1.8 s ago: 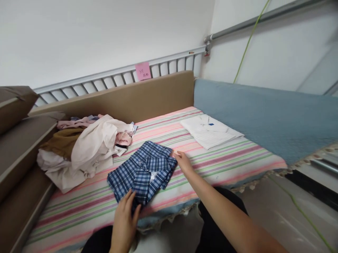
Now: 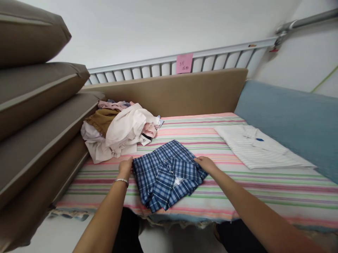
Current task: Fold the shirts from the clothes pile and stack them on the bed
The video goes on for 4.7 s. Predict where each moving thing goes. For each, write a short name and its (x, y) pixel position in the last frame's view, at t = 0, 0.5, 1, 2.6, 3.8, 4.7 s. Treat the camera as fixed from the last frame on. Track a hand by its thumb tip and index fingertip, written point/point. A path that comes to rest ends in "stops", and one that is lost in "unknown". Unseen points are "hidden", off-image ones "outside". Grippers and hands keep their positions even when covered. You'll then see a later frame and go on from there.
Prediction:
blue plaid shirt: (167, 174) (166, 176) (163, 175) (169, 174) (162, 168) (164, 171)
right hand: (194, 159)/(196, 164) (195, 160)/(195, 163) (195, 160)/(195, 162) (185, 172)/(181, 172) (197, 153)/(189, 155) (196, 156)/(193, 156)

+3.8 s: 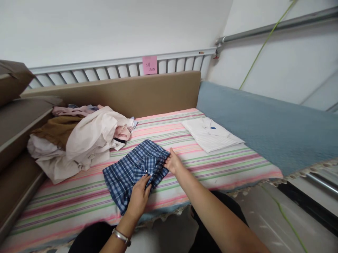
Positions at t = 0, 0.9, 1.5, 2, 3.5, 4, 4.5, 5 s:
blue plaid shirt: (135, 171) (138, 173) (139, 173) (137, 173) (136, 177) (136, 176) (136, 175) (141, 175)
left hand: (150, 184)/(151, 177) (128, 175)/(130, 173) (128, 176)/(129, 173) (128, 173)/(129, 171) (110, 203)/(109, 196) (114, 199)/(114, 199) (120, 198)/(115, 206) (121, 200)/(117, 205)
right hand: (166, 149)/(161, 152) (166, 151)/(164, 152) (166, 152)/(165, 152) (152, 178)/(149, 170) (158, 151)/(158, 148) (170, 153)/(167, 149) (170, 149)/(165, 147) (172, 153)/(168, 149)

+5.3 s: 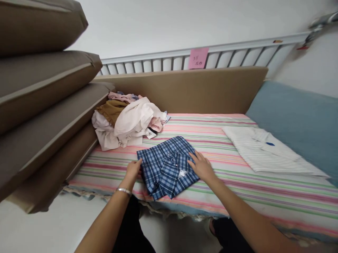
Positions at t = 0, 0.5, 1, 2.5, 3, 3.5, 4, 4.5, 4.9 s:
blue plaid shirt: (167, 167) (167, 166) (167, 166) (173, 157) (212, 178) (278, 174) (302, 135) (266, 145) (262, 147)
left hand: (142, 159)/(141, 165) (143, 153)/(140, 157) (140, 159)/(138, 156) unknown
right hand: (188, 160)/(189, 153) (189, 161)/(190, 154) (190, 161)/(191, 153) (196, 161)/(195, 156) (241, 180)/(234, 173) outside outside/(325, 156) (275, 156)/(268, 157) (262, 159)/(257, 159)

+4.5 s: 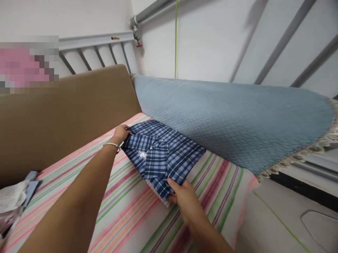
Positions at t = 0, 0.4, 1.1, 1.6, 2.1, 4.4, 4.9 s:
left hand: (131, 135)/(131, 132) (131, 135)/(128, 130) (184, 150)/(179, 137) (193, 152)/(186, 140) (186, 186)/(176, 165) unknown
right hand: (168, 178)/(167, 173) (165, 182)/(164, 177) (170, 196)/(172, 211) (155, 233)/(161, 240) (156, 240)/(153, 238) unknown

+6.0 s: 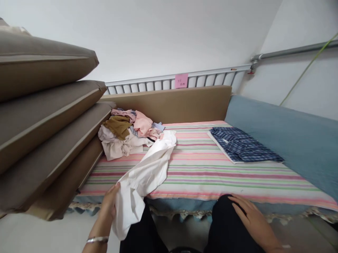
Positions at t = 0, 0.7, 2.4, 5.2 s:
plain white shirt: (145, 176) (156, 181) (142, 176) (176, 167)
left hand: (123, 185)/(124, 185) (128, 183)/(132, 177) (94, 214)/(94, 210) (141, 190)/(139, 190)
right hand: (232, 206)/(228, 198) (176, 198)/(168, 194) (166, 173)/(162, 171) (239, 198)/(235, 195)

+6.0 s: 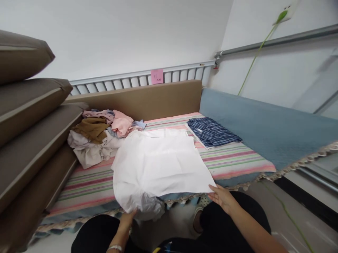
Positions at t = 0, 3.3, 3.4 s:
plain white shirt: (157, 166) (160, 159) (157, 159)
left hand: (139, 206)/(136, 205) (120, 181)/(116, 184) (120, 181)/(116, 185)
right hand: (207, 186)/(209, 184) (206, 168)/(206, 163) (200, 167)/(198, 161)

